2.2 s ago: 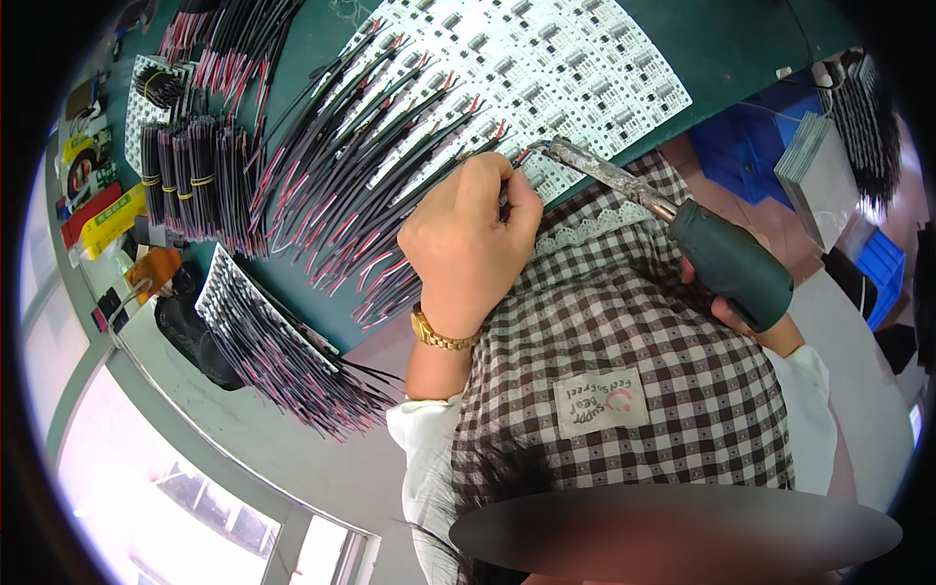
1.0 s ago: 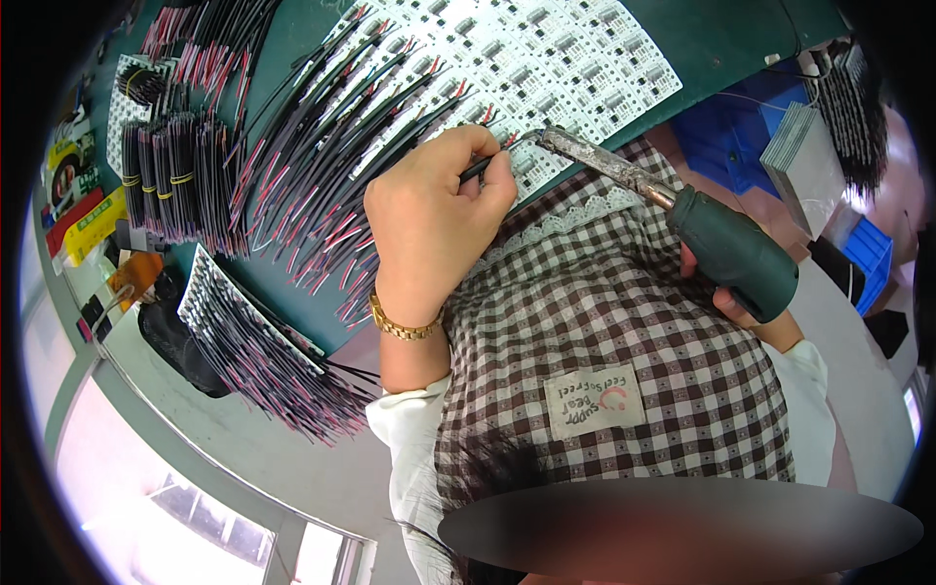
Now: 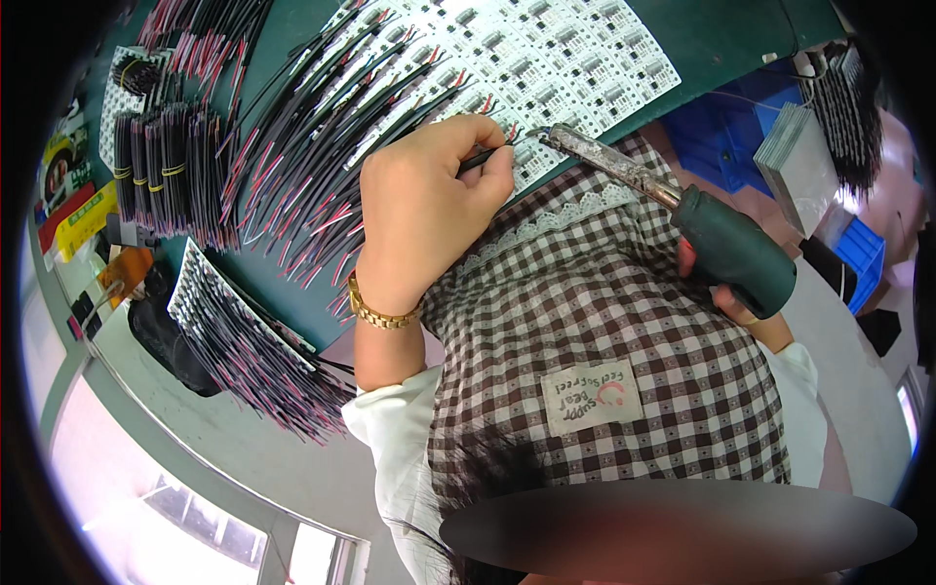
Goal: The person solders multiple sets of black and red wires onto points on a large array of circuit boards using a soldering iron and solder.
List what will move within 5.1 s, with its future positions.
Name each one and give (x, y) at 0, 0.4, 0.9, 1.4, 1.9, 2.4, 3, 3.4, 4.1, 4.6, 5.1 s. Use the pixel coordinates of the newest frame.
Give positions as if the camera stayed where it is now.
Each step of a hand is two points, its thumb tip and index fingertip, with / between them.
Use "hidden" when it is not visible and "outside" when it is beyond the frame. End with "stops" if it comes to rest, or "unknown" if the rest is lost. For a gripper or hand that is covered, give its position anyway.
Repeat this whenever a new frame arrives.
green soldering gun: (708, 227) (709, 224) (698, 214) (725, 206) (722, 208) (713, 222) (698, 230) (707, 233) (715, 229) (710, 230) (720, 233)
black and red wire: (471, 162) (475, 161) (476, 157) (476, 156) (404, 217) hidden hidden hidden hidden hidden hidden
black and red wire: hidden hidden hidden hidden hidden (513, 152) (510, 151) (513, 146) (503, 151) (504, 148) (476, 161)
left hand: (497, 156)/(490, 142) (493, 153)/(488, 149) (491, 150)/(486, 148) (490, 145)/(484, 148) (263, 226)/(249, 201) (499, 181)/(509, 160) (497, 172)/(501, 162) (501, 169)/(503, 157) (504, 179)/(518, 153) (500, 177)/(518, 148) (487, 173)/(517, 143)
right hand: (706, 301)/(684, 251) (711, 305)/(680, 248) (693, 283)/(674, 244) (738, 285)/(679, 206) (714, 287)/(677, 208) (701, 289)/(680, 237) (687, 292)/(680, 239) (691, 293)/(682, 241) (705, 293)/(692, 259) (698, 294)/(692, 248) (716, 314)/(693, 230)

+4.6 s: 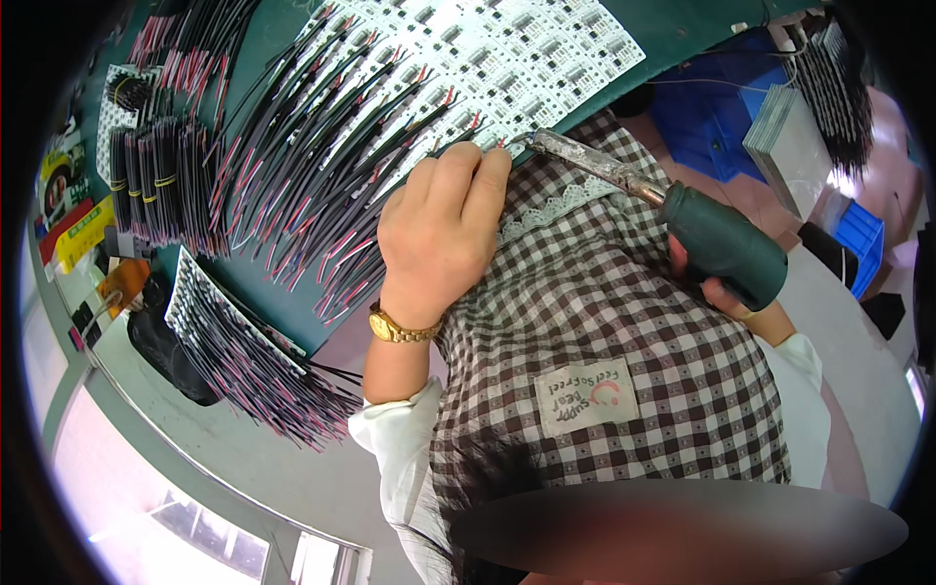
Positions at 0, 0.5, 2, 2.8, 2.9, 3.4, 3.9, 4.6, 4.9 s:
green soldering gun: (698, 224) (708, 227) (715, 221) (710, 20) (716, 18) (720, 51) (710, 61) (712, 44) (694, 73)
bunch of black and red wires: hidden hidden hidden hidden hidden (134, 257) (177, 332) (344, 74) (383, 96)
black and red wire: (487, 151) (460, 165) (494, 148) (426, 223) (426, 223) (426, 223) hidden hidden hidden
black and red wire: hidden hidden hidden hidden hidden hidden hidden (303, 37) (259, 104)
left hand: (482, 181)/(497, 151) (468, 177)/(497, 146) (489, 183)/(506, 146) (283, 155)/(273, 144) (205, 162)/(197, 164) (143, 248)/(146, 250) (153, 307)/(145, 305) (338, 86)/(335, 17) (343, 94)/(341, 26)
right hand: (688, 289)/(680, 243) (708, 310)/(681, 225) (716, 304)/(678, 225) (702, 68)/(637, 13) (710, 87)/(644, 24) (721, 117)/(645, 43) (703, 157)/(638, 66) (716, 174)/(648, 69) (684, 212)/(636, 129)

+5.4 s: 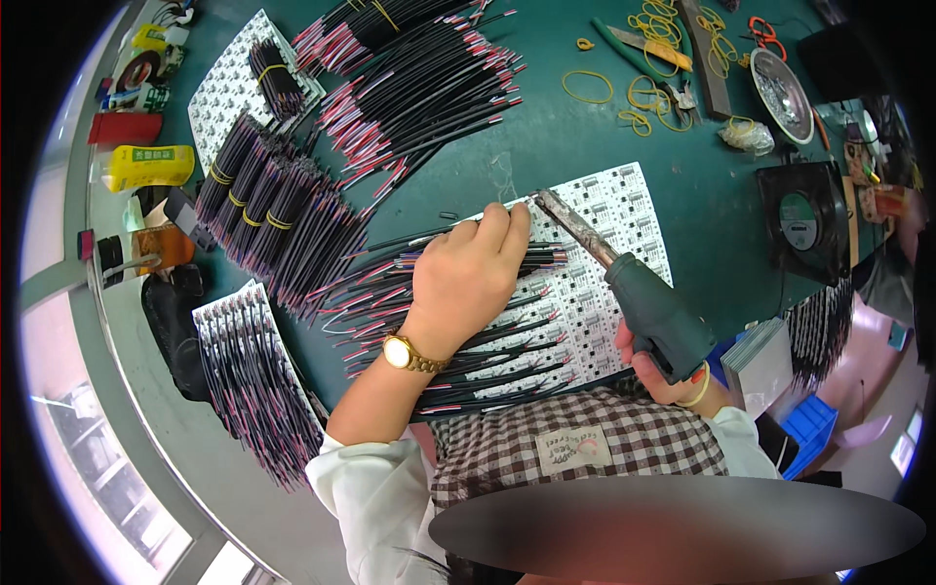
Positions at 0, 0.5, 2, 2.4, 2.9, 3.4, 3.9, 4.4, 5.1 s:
green soldering gun: (641, 295) (641, 287) (648, 283) (663, 282) (699, 302) (688, 308) (639, 297) (629, 295) (653, 291)
bunch of black and red wires: (524, 259) (522, 255) (513, 245) (510, 240) (468, 265) (507, 239) stops
black and red wire: (456, 227) (436, 227) (415, 216) (413, 217) (435, 209) stops
left hand: (501, 243)/(515, 207) (503, 238)/(518, 206) (496, 218)/(520, 205) (495, 214)/(519, 203) (479, 233)/(488, 208) (494, 235)/(514, 218) (498, 245)/(521, 220) (498, 248)/(520, 221) (487, 233)/(511, 214)
right hand: (623, 359)/(620, 342) (627, 353)/(623, 331) (659, 367)/(630, 313) (664, 353)/(641, 317) (702, 375)/(656, 305) (680, 378)/(640, 308) (633, 362)/(610, 317) (621, 360)/(609, 326) (650, 358)/(616, 309)

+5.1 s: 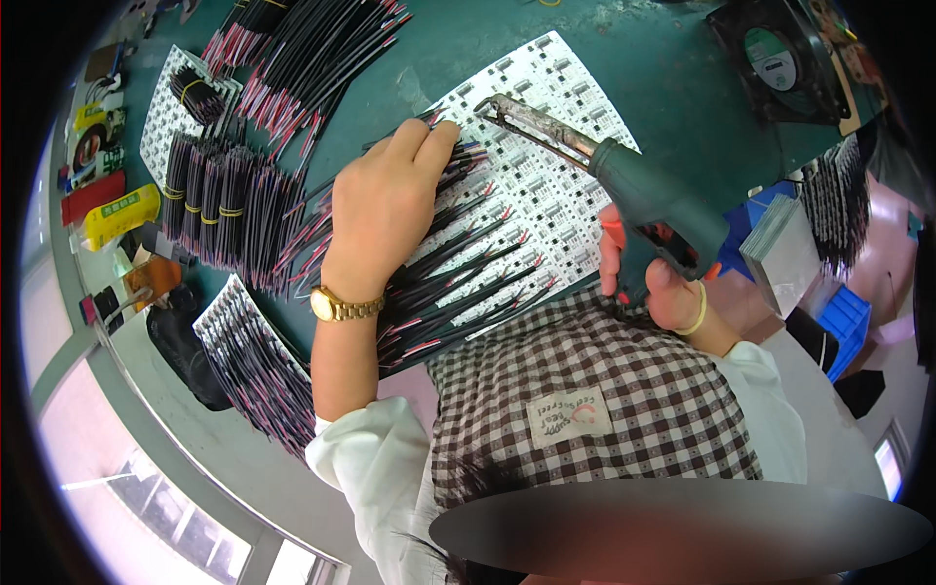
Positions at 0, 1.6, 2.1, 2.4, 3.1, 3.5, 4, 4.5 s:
green soldering gun: (638, 186) (638, 206) (630, 209) (620, 224) (618, 221) (619, 218) (631, 227) (619, 231)
bunch of black and red wires: (448, 170) (447, 203) (434, 181) (409, 179) (432, 166) (435, 159) (426, 149) (429, 150)
left hand: (427, 164)/(446, 135) (415, 217)/(425, 182) (441, 176)/(438, 154) (442, 167)/(435, 153) (450, 161)/(443, 153) stops
right hand: (649, 273)/(599, 216) (642, 285)/(606, 240) (647, 291)/(601, 227) (631, 309)/(594, 238) (628, 304)/(600, 252) (629, 305)/(601, 249) (643, 317)/(597, 247) (628, 312)/(596, 264)

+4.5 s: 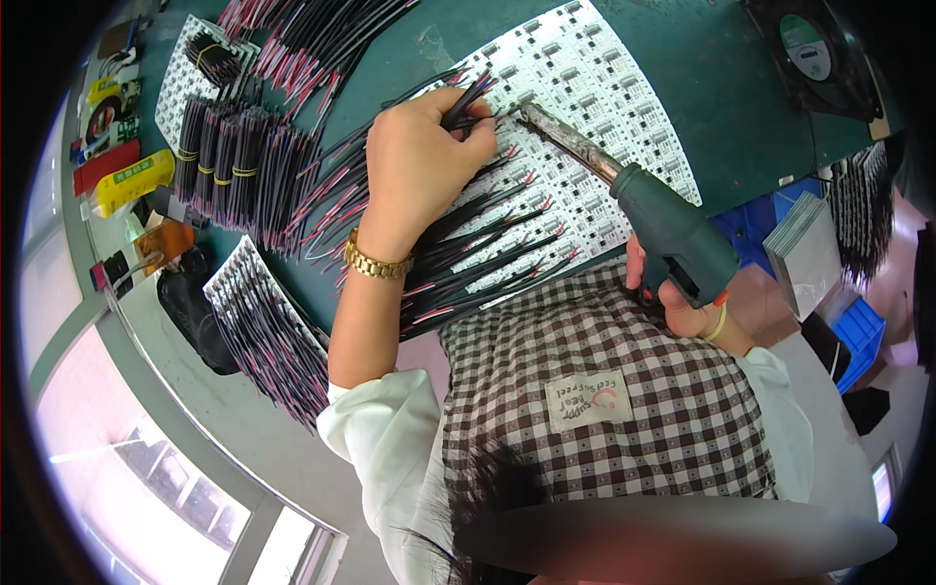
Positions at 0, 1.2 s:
green soldering gun: (655, 214) (678, 238)
bunch of black and red wires: (456, 111) (454, 149)
left hand: (484, 126)/(477, 117) (484, 140)/(473, 136)
right hand: (659, 301)/(628, 245) (680, 320)/(642, 232)

